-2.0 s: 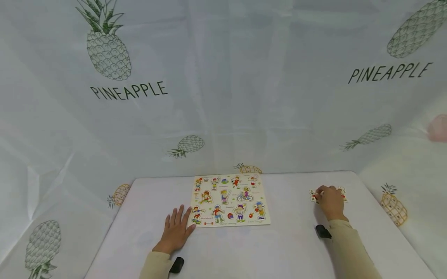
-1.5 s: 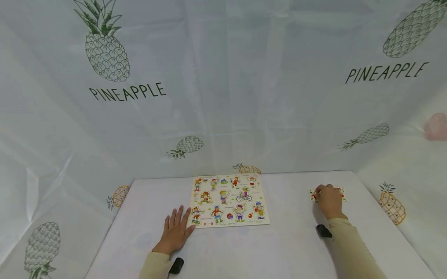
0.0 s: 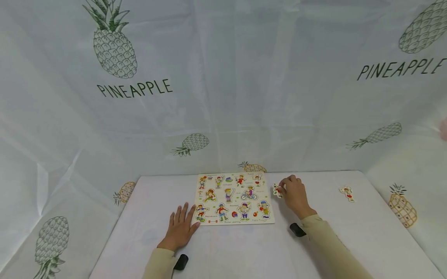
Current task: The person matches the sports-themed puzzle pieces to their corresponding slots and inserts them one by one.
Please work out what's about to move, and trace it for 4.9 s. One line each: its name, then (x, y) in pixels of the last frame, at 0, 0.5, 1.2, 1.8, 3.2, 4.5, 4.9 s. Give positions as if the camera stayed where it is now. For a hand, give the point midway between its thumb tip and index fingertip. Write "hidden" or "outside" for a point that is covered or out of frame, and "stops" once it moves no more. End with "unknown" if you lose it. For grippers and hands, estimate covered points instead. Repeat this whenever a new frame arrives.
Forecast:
puzzle piece of a soccer player in red: (278, 191) (261, 187) (244, 185) (239, 182) stops
right hand: (283, 190) (265, 186) (248, 184) (241, 182) (241, 182) (273, 188) (293, 192)

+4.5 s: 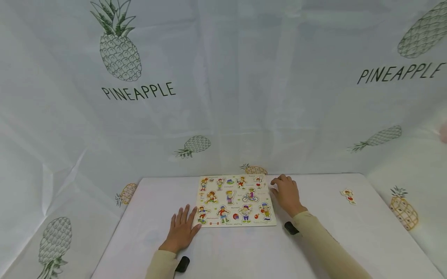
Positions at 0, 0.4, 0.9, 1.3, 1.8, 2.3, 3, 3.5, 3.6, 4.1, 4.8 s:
puzzle piece of a child in red shorts with a racket: (349, 196) (349, 196) (349, 196) (349, 196) (349, 196) (349, 196) (349, 195) (348, 194) (348, 194) (347, 193) (338, 191)
right hand: (274, 190) (295, 194) (316, 197) (327, 201) (338, 205) (353, 202) (363, 203) (361, 199) (360, 199) (358, 197) (347, 194)

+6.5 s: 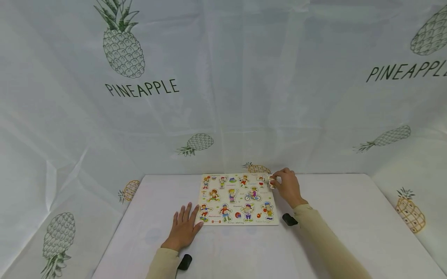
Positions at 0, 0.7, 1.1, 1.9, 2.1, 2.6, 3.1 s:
puzzle piece of a child in red shorts with a racket: (272, 182) (262, 183) stops
right hand: (275, 182) (264, 182) (263, 182) (262, 182) (263, 182) (264, 183) (267, 186)

